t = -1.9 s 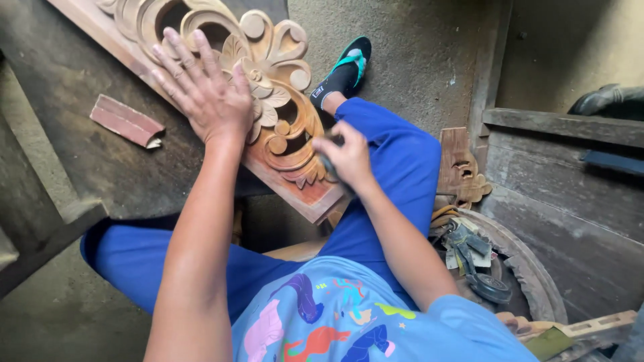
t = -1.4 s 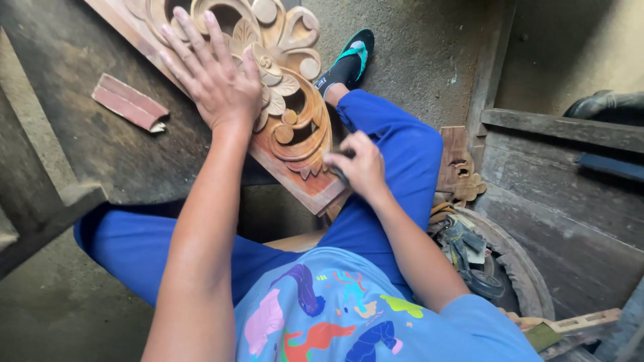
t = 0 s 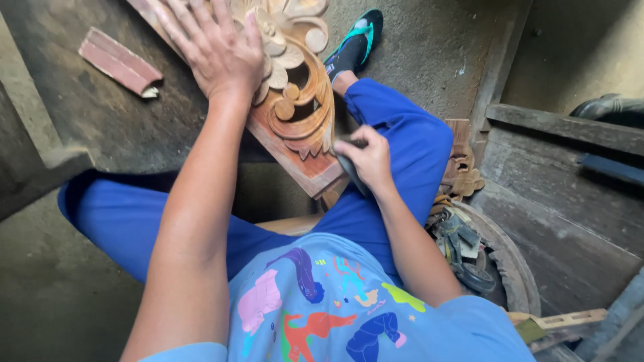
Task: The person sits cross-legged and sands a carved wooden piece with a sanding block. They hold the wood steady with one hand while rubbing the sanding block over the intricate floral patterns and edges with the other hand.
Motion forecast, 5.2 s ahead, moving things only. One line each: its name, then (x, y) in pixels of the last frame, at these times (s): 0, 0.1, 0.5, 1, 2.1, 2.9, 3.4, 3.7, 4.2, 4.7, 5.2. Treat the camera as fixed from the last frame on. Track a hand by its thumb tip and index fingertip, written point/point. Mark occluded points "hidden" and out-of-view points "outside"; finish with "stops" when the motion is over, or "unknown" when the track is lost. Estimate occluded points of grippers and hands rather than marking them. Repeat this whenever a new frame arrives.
carved floral wooden panel: (240, 50) (241, 53) (240, 57) (239, 50) (240, 50) (239, 46) (234, 42) (235, 45) (240, 48) (239, 78) (226, 64)
folded gray sandpaper: (350, 166) (348, 168) (351, 164) (349, 169) (338, 85) (333, 20) (322, 45) (322, 49) (340, 80) (317, 79) (325, 90)
left hand: (250, 18)/outside (252, 19)/(215, 3) (252, 18)/(213, 6) (251, 14)/outside (251, 16)/outside (251, 12)/outside (250, 14)/outside (251, 15)/outside (253, 28)/outside (223, 34)/(180, 6) (217, 27)/(175, 1)
right hand: (337, 144)/(352, 147) (336, 144)/(351, 147) (340, 141)/(355, 144) (335, 153)/(350, 155) (318, 73)/(336, 65) (316, 15)/(323, 6) (314, 47)/(318, 43) (315, 54)/(317, 49) (331, 85)/(327, 76) (323, 79)/(313, 65) (307, 90)/(291, 67)

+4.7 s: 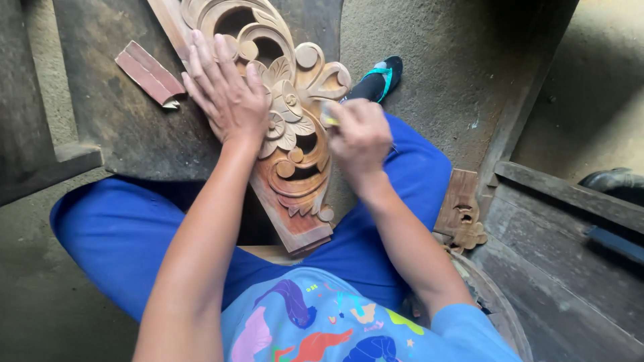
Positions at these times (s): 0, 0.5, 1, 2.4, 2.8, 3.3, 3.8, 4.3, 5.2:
carved floral wooden panel: (257, 106) (247, 92) (245, 89) (250, 98) (246, 99) (243, 98) (246, 98) (246, 101) (272, 71)
folded gray sandpaper: (330, 119) (337, 129) (334, 125) (360, 111) (323, 110) (312, 111) (317, 84) (308, 112) (369, 144)
left hand: (249, 64)/(215, 35) (244, 58)/(211, 30) (245, 59)/(211, 28) (249, 63)/(214, 32) (246, 64)/(212, 31) (248, 63)/(213, 32) (249, 64)/(214, 32) (250, 64)/(215, 33) (269, 56)/(239, 24)
right hand: (336, 119)/(328, 105) (320, 127)/(308, 103) (318, 124)/(306, 110) (318, 127)/(308, 119) (310, 115)/(316, 107) (304, 112)/(306, 111) (307, 86)/(308, 87) (301, 113)/(305, 109) (362, 131)/(357, 129)

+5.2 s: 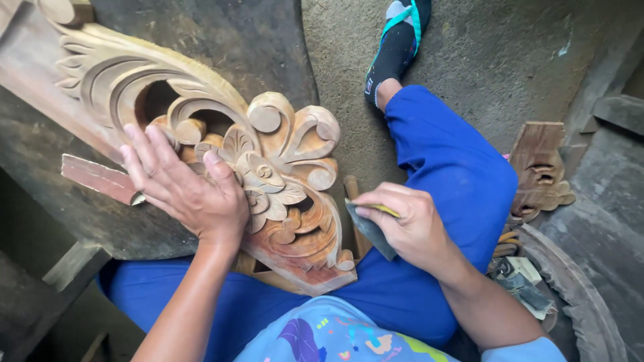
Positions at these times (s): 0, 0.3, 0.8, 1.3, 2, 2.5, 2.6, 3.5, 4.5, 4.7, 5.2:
carved floral wooden panel: (216, 171) (217, 182) (197, 205) (201, 209) (220, 195) (221, 196) (219, 195) (213, 203) (206, 211) stops
folded gray sandpaper: (370, 227) (334, 233) (325, 264) (318, 246) (327, 247) (331, 259) (334, 258) (321, 268) (332, 241) (337, 265) (314, 212)
left hand: (205, 156)/(150, 130) (203, 160)/(146, 136) (192, 166)/(135, 143) (193, 168)/(133, 148) (201, 165)/(144, 140) (204, 163)/(142, 141) (204, 162)/(142, 141) (202, 163)/(139, 144) stops
right hand: (359, 208)/(352, 206) (314, 205)/(319, 196) (310, 227)/(319, 226) (302, 208)/(323, 219) (316, 209)/(309, 202) (313, 214)/(313, 218) (327, 221)/(314, 216) (305, 215)/(322, 223) (314, 202)/(331, 204) (320, 231)/(340, 237) (309, 208)/(302, 209)

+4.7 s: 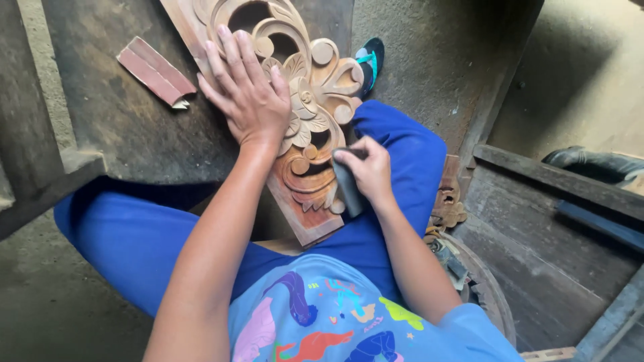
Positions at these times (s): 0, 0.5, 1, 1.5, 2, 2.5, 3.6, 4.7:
carved floral wooden panel: (272, 101) (272, 103) (272, 104) (272, 105) (275, 103) (280, 127) (306, 118) (252, 99)
folded gray sandpaper: (347, 183) (345, 125) (341, 119) (344, 191) (345, 210) (346, 235) (359, 192) (354, 160)
left hand: (275, 69)/(237, 34) (275, 68)/(237, 33) (275, 70)/(237, 36) (275, 72)/(236, 35) (276, 72)/(240, 36) (354, 254)/(344, 250) (333, 221)/(324, 177) (277, 42)/(245, 20)
right hand: (337, 153)/(353, 158) (340, 123)/(338, 122) (333, 116)/(332, 117) (334, 162)/(346, 166) (332, 178)/(347, 184) (365, 213)/(366, 201) (377, 166)/(374, 174) (351, 128)/(357, 130)

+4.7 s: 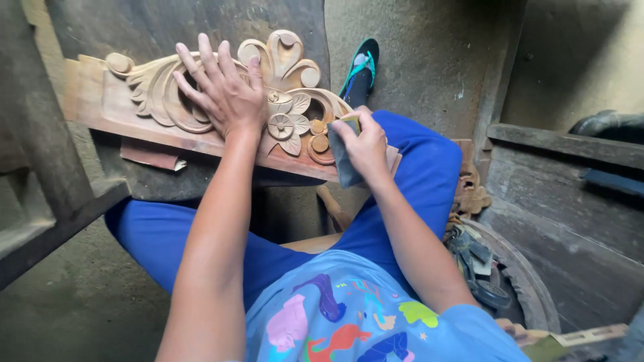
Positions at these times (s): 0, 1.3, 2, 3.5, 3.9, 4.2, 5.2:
folded gray sandpaper: (343, 153) (325, 163) (320, 173) (341, 153) (343, 153) (348, 138) (346, 160)
right hand: (336, 123)/(343, 125) (318, 133)/(327, 138) (312, 144)/(319, 147) (335, 121)/(342, 123) (338, 124)/(344, 124) (347, 109)/(354, 113) (327, 123)/(337, 124)

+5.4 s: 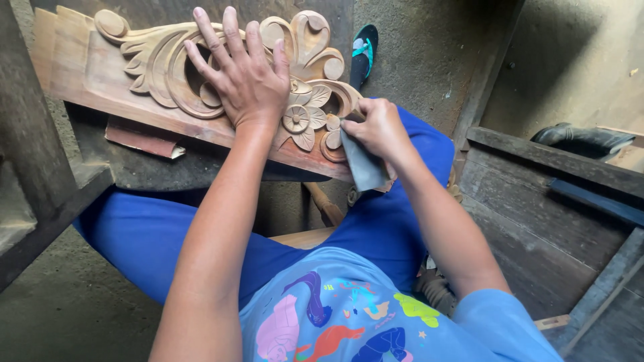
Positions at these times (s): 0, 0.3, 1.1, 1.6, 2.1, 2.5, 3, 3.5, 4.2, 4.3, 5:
carved floral wooden panel: (254, 96) (253, 96) (257, 95) (317, 83) (307, 93) (311, 63) (296, 125) (282, 112) (272, 97) stops
folded gray sandpaper: (362, 161) (362, 149) (397, 168) (433, 115) (379, 153) (395, 144) (385, 147) (367, 94) (336, 48) (341, 54) (373, 71)
left hand: (281, 48)/(254, 25) (280, 47)/(253, 27) (289, 46)/(253, 30) (315, 39)/outside (324, 59)/(296, 14) (388, 19)/outside (259, 79)/(226, 77) (243, 68)/(209, 72) (259, 9)/outside stops
right hand: (343, 124)/(368, 125) (345, 115)/(358, 120) (381, 146)/(386, 139) (422, 110)/(435, 111) (382, 108)/(392, 116) (389, 128)/(397, 115) (379, 124)/(383, 116) (350, 65)/(356, 55) (333, 52)/(332, 49) (341, 59)/(340, 55) (343, 48)/(354, 44)

